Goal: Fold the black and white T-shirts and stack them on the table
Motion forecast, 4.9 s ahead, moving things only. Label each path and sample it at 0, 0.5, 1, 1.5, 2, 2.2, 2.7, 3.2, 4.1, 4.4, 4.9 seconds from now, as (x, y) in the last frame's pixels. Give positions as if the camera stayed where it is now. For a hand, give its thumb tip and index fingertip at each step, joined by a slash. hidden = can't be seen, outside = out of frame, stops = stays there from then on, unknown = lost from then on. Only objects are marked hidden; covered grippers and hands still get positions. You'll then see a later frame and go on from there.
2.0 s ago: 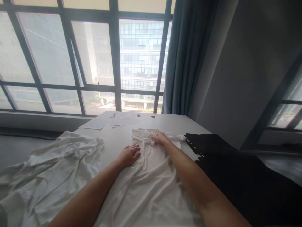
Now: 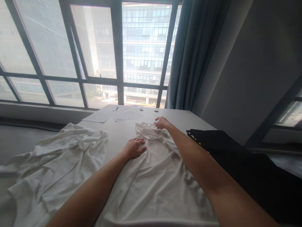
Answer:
white T-shirt: (155, 175) (150, 173) (154, 173) (153, 173) (153, 171) (151, 171) (154, 172) (152, 170) (157, 165) (156, 155) (154, 147)
right hand: (154, 124)/(154, 122) (154, 131)/(155, 130) (152, 127)/(155, 128) (151, 124)/(151, 125) (153, 128)/(152, 125) (154, 125)/(154, 124) (148, 133)/(148, 130) (148, 132)/(150, 129) (153, 142)/(158, 137) (154, 136)/(158, 132) (156, 133)/(158, 130)

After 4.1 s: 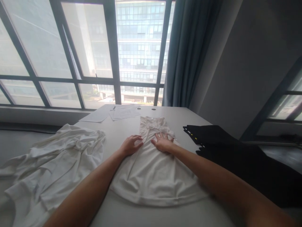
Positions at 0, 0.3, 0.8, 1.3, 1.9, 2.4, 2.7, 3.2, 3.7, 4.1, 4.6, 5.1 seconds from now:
white T-shirt: (155, 161) (154, 152) (152, 144) (158, 143) (164, 147) (168, 150) (166, 147) (164, 146) (164, 148) (165, 149) (164, 151) (166, 152)
left hand: (143, 143)/(144, 141) (143, 143)/(144, 140) (140, 142)/(141, 138) (140, 150)/(138, 145) (134, 149)/(133, 146) (161, 152)/(160, 151) (171, 173)/(167, 169) (169, 179)/(167, 166) (166, 170)/(162, 172) (169, 192)/(167, 175) (155, 175)/(149, 170) (142, 170)/(139, 178)
right hand: (151, 139)/(156, 134) (151, 133)/(156, 129) (153, 130)/(156, 127) (176, 150)/(178, 141) (197, 150)/(192, 144) (184, 148)/(181, 141) (180, 166)/(173, 155) (176, 165)/(176, 157) (175, 153)/(172, 151) (172, 163)/(171, 161) (182, 174)/(180, 166) (193, 175)/(193, 170)

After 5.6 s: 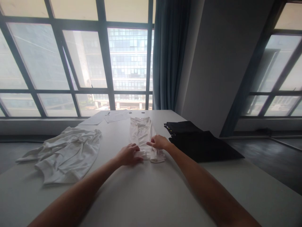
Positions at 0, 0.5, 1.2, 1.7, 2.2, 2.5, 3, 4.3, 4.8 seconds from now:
left hand: (142, 157)/(139, 152) (139, 150)/(137, 153) (130, 161)/(136, 155) (133, 153)/(134, 153) (134, 148)/(131, 150) (132, 134)/(131, 136) (133, 128)/(130, 132) (134, 143)/(131, 138) (137, 146)/(134, 140)
right hand: (148, 145)/(153, 146) (146, 142)/(147, 143) (160, 150)/(153, 150) (160, 154)/(157, 154) (158, 144)/(157, 144) (159, 136)/(157, 135) (154, 132)/(154, 132) (149, 141)/(153, 136) (145, 144)/(149, 139)

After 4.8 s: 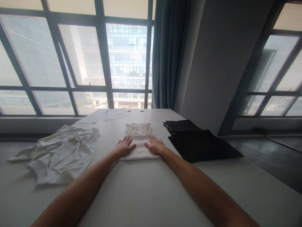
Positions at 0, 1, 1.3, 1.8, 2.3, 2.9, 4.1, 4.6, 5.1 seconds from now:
white T-shirt: (140, 143) (141, 136) (145, 150) (143, 147) (141, 149) stops
left hand: (136, 145)/(133, 139) (127, 145)/(127, 143) (126, 140)/(126, 139) (124, 132)/(124, 132) (142, 145)/(142, 141) (135, 144)/(127, 139) (141, 147)/(137, 141) (132, 142)/(127, 138) (125, 139)/(121, 138)
right hand: (144, 143)/(148, 138) (159, 142)/(157, 141) (157, 133)/(154, 132) (151, 132)/(150, 129) (142, 143)/(141, 138) (146, 142)/(150, 137) (142, 143)/(140, 139) (148, 139)/(153, 136) unknown

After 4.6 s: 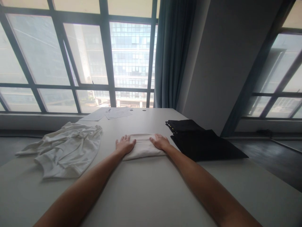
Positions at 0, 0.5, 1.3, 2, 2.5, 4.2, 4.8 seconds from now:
white T-shirt: (143, 146) (143, 146) (164, 125) (185, 121) (184, 120) (188, 121) (188, 121)
white T-shirt: (67, 148) (67, 148) (67, 148) (67, 148) (67, 148) (122, 147) (134, 145)
left hand: (135, 140)/(130, 136) (128, 137)/(124, 136) (131, 141)/(128, 138) stops

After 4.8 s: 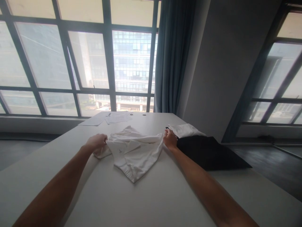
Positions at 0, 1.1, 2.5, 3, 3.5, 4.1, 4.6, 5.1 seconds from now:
white T-shirt: (133, 151) (133, 152) (143, 146) (141, 115) (139, 119) (142, 139) (146, 145) (144, 143)
left hand: (105, 144)/(106, 144) (122, 139)/(122, 139) unknown
right hand: (166, 132)/(164, 132) (139, 145)/(137, 141) (165, 123)/(164, 121) (172, 92)/(172, 92) (173, 93)/(175, 95) (179, 124)/(182, 127) (177, 132)/(179, 134) (190, 133)/(192, 135)

